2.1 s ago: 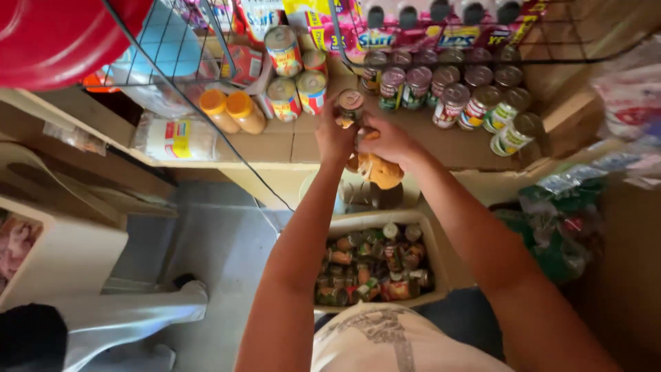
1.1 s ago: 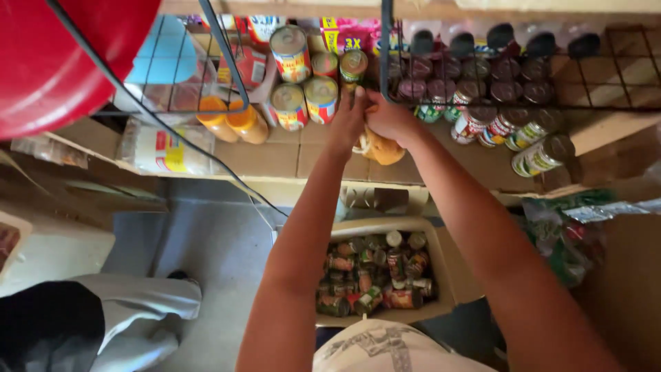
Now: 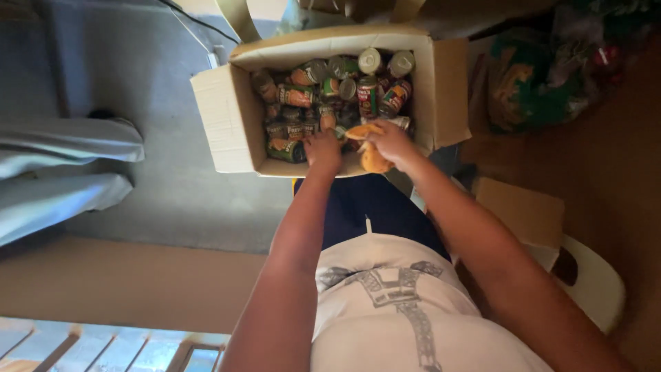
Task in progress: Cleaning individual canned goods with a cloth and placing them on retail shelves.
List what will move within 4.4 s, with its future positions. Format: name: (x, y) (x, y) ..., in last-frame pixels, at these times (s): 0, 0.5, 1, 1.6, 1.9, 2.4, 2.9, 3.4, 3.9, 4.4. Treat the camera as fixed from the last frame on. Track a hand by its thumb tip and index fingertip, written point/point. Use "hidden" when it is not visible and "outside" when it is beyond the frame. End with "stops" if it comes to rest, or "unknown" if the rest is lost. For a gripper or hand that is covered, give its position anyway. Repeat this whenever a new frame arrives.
orange cloth: (372, 153) (375, 105) (396, 121) (407, 154) (418, 109) (429, 45) outside outside (408, 52) (314, 150)
green and orange can: (352, 149) (362, 123) (346, 125) (400, 205) (389, 149) outside outside outside hidden hidden
left hand: (339, 145)/(326, 130) (362, 132)/(357, 111) (331, 116)/(324, 94) (379, 161)/(394, 134) (398, 131)/(379, 85) outside outside outside (340, 9)/outside (288, 146)/(289, 141)
right hand: (367, 133)/(366, 125) (383, 76)/(374, 78) (419, 72)/(398, 78) (426, 141)/(395, 123) (421, 91)/(428, 83) outside outside outside (392, 8)/(396, 6) (305, 144)/(307, 136)

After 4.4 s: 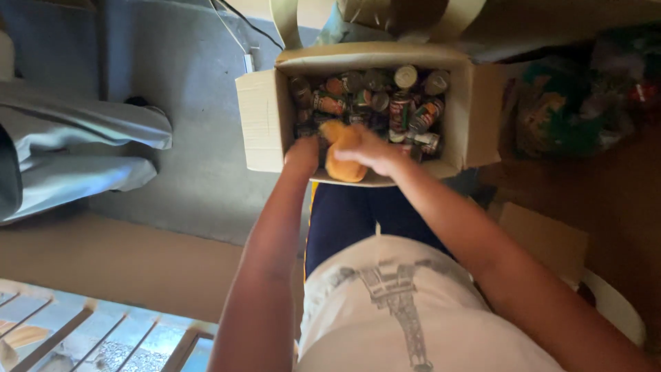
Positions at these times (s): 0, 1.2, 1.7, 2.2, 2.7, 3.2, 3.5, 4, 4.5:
orange cloth: (344, 157) (392, 126) (440, 158) (434, 159) (477, 163) (470, 24) outside outside outside
green Fresca can: hidden (361, 118) (426, 200) (430, 223) (413, 117) outside outside outside outside
left hand: (314, 149)/(316, 144) (355, 110)/(343, 84) (409, 171)/(411, 119) (434, 154)/(431, 96) (413, 21)/outside outside outside outside outside
right hand: (336, 150)/(337, 142) (385, 150)/(396, 106) (431, 146)/(430, 117) (441, 134)/(429, 105) (453, 155)/(477, 63) outside outside outside outside

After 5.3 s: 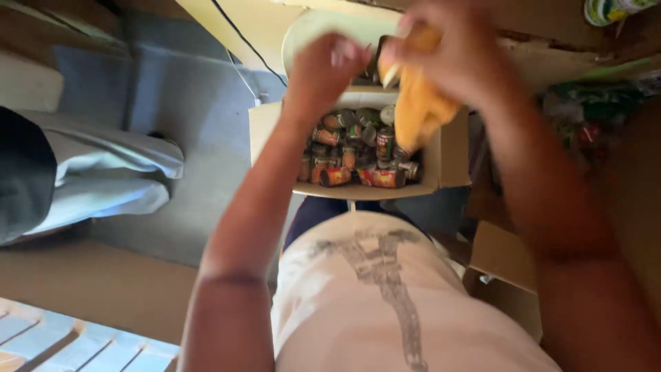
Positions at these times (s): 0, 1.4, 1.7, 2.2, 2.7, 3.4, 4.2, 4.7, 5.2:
orange cloth: (418, 93) (356, 163) (368, 126) (423, 133) (436, 71) (426, 70) outside outside (412, 133)
red Lucky 7 can: (335, 177) (327, 157) (359, 145) (408, 107) (412, 91) outside outside hidden hidden
left hand: (364, 49)/(348, 47) (337, 165)/(325, 156) (370, 135)/(357, 130) (420, 118)/(392, 78) (414, 110)/(410, 70) outside outside outside (364, 136)/(361, 123)
right hand: (398, 47)/(416, 21) (358, 160)/(353, 150) (369, 127)/(367, 116) (449, 97)/(425, 94) (424, 61)/(435, 49) (394, 44)/outside outside outside (407, 121)/(412, 115)

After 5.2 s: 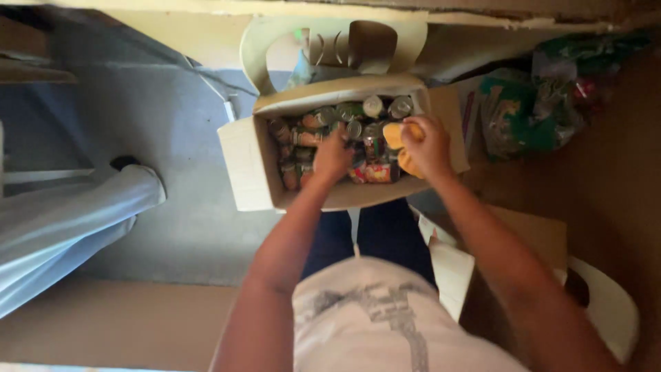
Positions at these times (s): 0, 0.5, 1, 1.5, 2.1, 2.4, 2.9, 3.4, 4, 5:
orange cloth: (405, 145) (373, 137) (380, 135) (413, 136) (468, 158) (480, 176) (561, 120) (549, 103) (423, 151) (375, 124)
red, green and yellow can: (373, 141) (371, 141) (369, 142) (406, 178) (425, 176) (420, 123) outside outside hidden hidden
left hand: (350, 148)/(344, 134) (373, 148)/(356, 138) (384, 149)/(380, 127) (411, 150)/(416, 137) (432, 142)/(455, 139) (417, 100)/(440, 100) (579, 26)/outside outside (389, 125)/(384, 109) (369, 142)/(375, 149)
right hand: (398, 133)/(402, 123) (367, 139)/(369, 133) (375, 132)/(386, 119) (444, 131)/(430, 117) (484, 155)/(483, 138) (509, 148)/(497, 136) (569, 76)/outside (564, 52)/outside (416, 123)/(421, 118) (375, 124)/(379, 114)

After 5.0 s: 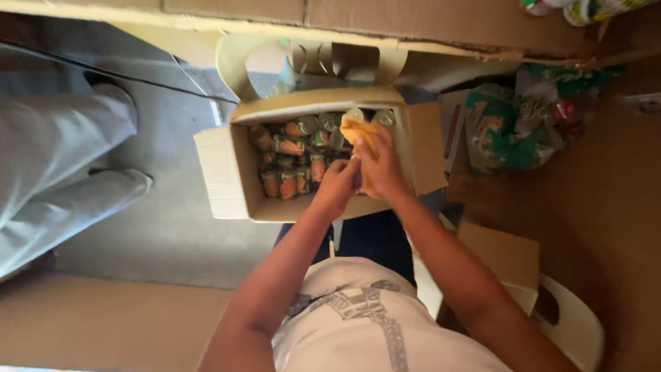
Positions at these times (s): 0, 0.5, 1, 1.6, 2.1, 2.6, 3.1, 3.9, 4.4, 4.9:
orange cloth: (360, 139) (360, 170) (387, 150) (506, 113) (521, 106) (424, 156) (364, 167) (361, 102) (429, 153) (421, 193)
red Young's Town can: hidden (342, 162) (376, 187) (498, 4) outside outside outside stops
green can with yellow stripe: hidden hidden hidden hidden hidden hidden hidden hidden (373, 194) (379, 179)
left hand: (355, 157)/(362, 164) (319, 137)/(336, 141) (363, 161)/(385, 168) (526, 40)/outside (537, 12)/outside (399, 125)/(391, 112) (337, 149)/(329, 129) (348, 138)/(340, 107) (380, 169)/(390, 156) (381, 170)/(417, 155)
right hand: (361, 139)/(365, 130) (371, 142)/(367, 137) (415, 140)/(407, 143) (521, 74)/outside (523, 72)/outside (421, 126)/(427, 118) (351, 154)/(364, 125) (359, 155)/(360, 130) (469, 112)/(438, 121) (434, 204)/(436, 207)

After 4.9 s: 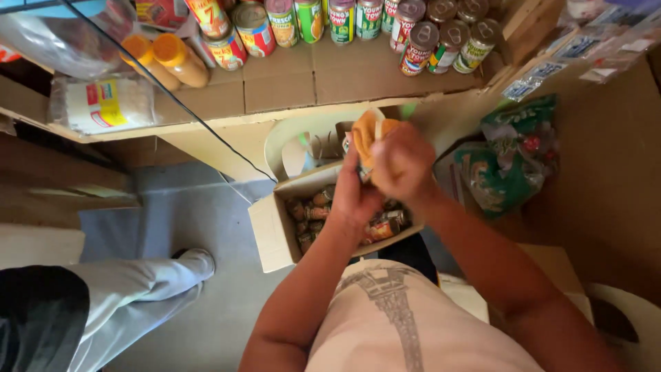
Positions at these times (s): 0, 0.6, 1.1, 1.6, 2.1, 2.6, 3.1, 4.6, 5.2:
orange cloth: (372, 139) (385, 134) (376, 135) (414, 146) (416, 95) (407, 110) (412, 182) (375, 167) (346, 195)
green can with yellow stripe: (354, 155) (380, 173) (356, 146) (368, 125) (374, 40) (374, 25) hidden (363, 33) (363, 33)
left hand: (352, 145)/(374, 136) (376, 153)/(371, 132) (357, 143)/(379, 134) (373, 123)/(353, 105) (386, 51)/(364, 20) (381, 50)/(354, 36) (366, 174)/(368, 162) (366, 160)/(372, 142) (329, 166)/(358, 155)
right hand: (382, 144)/(384, 147) (404, 101)/(399, 119) (373, 152)/(379, 153) (433, 111)/(426, 127) (404, 88)/(428, 41) (399, 92)/(422, 54) (400, 164)/(404, 158) (368, 161)/(370, 146) (344, 215)/(348, 199)

